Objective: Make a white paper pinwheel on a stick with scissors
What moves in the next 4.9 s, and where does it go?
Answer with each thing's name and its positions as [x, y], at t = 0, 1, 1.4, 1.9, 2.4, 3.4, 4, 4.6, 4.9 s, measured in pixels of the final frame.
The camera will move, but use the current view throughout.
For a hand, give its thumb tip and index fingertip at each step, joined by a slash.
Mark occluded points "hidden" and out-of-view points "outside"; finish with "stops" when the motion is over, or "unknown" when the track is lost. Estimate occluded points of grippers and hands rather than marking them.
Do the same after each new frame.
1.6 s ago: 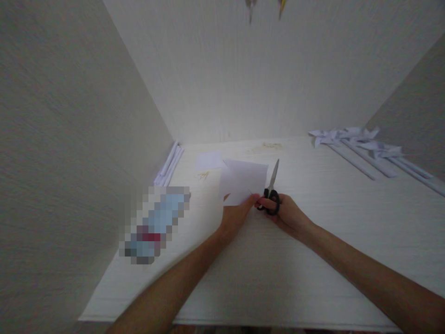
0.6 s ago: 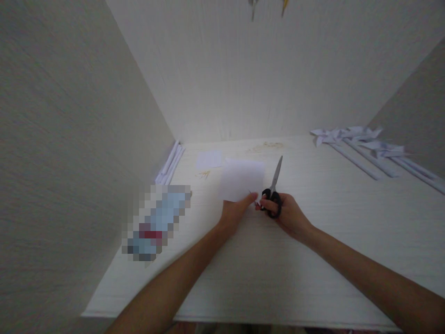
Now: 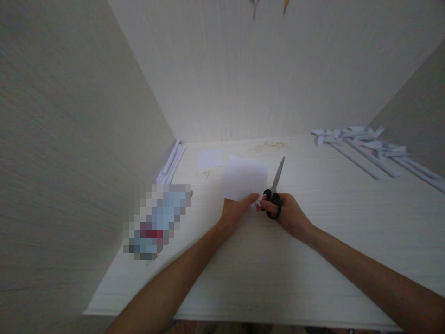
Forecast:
white square paper with diagonal slits: [245, 180] [244, 185] [248, 185] [249, 186] [251, 185] [240, 179] [243, 179] [244, 183] [235, 179]
black-handled scissors: [274, 190] [276, 187] [286, 180] [287, 178] [291, 177] [273, 192] [272, 192] [273, 190] [273, 187]
left hand: [258, 194]/[254, 192] [225, 175]/[233, 177] [246, 190]/[245, 182] [250, 191]/[250, 182] [256, 195]/[252, 187] [251, 189]/[246, 188] [253, 191]/[247, 189] [257, 193]/[253, 192] [249, 187]/[247, 187]
right hand: [258, 202]/[259, 206] [262, 202]/[266, 201] [268, 189]/[272, 188] [272, 187]/[275, 187] [274, 182]/[278, 185] [256, 209]/[261, 204] [256, 204]/[261, 204] [256, 200]/[261, 206] [257, 199]/[262, 201]

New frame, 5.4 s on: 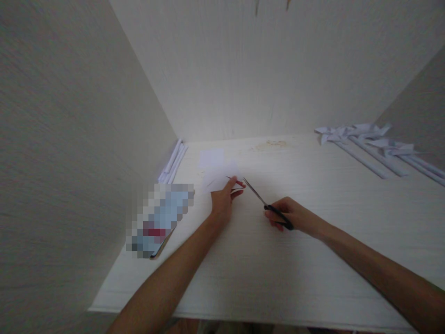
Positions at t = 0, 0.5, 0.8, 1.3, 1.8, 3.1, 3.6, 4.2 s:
white square paper with diagonal slits: [223, 177] [223, 177] [223, 177] [223, 177] [224, 176] [232, 176] [247, 179] [245, 180]
black-handled scissors: [267, 204] [267, 208] [267, 208] [267, 207] [267, 208] [277, 187] stops
left hand: [237, 176]/[237, 180] [237, 176]/[236, 180] [237, 177]/[236, 180] [238, 177]/[237, 179] [238, 177]/[237, 180] [248, 183]/[245, 186] [261, 193]/[258, 193] [259, 190]/[257, 196]
right hand: [262, 215]/[276, 227] [260, 218]/[278, 229] [261, 217]/[278, 229] [262, 218]/[281, 228] [261, 218]/[279, 227] [265, 200]/[266, 205] [265, 202]/[266, 203] [265, 200]/[264, 202]

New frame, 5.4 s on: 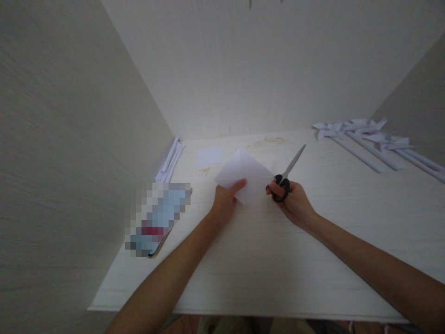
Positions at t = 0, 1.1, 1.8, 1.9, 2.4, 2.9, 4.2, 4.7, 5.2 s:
white square paper with diagonal slits: [243, 174] [247, 175] [241, 174] [242, 174] [244, 174] [220, 170] [216, 169] [222, 168] [247, 175]
black-handled scissors: [284, 176] [282, 176] [273, 183] [273, 182] [274, 182] [266, 186] [262, 202] [267, 186] [273, 180]
left hand: [245, 179]/[239, 168] [258, 186]/[249, 175] [252, 182]/[242, 174] [252, 182]/[242, 174] [255, 184]/[249, 179] [236, 175]/[236, 176] [231, 172]/[231, 174] [237, 175]/[235, 177] [261, 190]/[257, 193]
right hand: [268, 184]/[269, 187] [266, 186]/[268, 191] [257, 198]/[260, 198] [257, 197]/[261, 197] [258, 193]/[263, 199] [260, 192]/[264, 206] [255, 210]/[274, 220] [259, 198]/[265, 207] [262, 192]/[266, 198]

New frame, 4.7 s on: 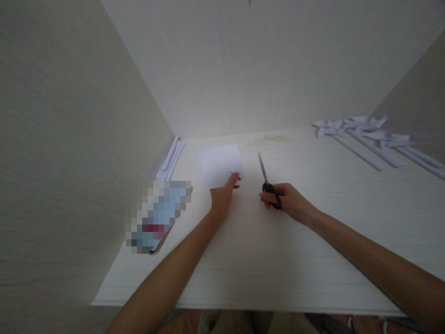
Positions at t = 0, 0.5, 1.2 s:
white square paper with diagonal slits: [222, 166] [247, 173] [246, 173]
black-handled scissors: [267, 184] [273, 177] [277, 184]
left hand: [237, 172]/[235, 175] [261, 188]/[257, 191] [259, 184]/[254, 185]
right hand: [259, 195]/[265, 204] [262, 189]/[266, 195] [261, 200]/[267, 199]

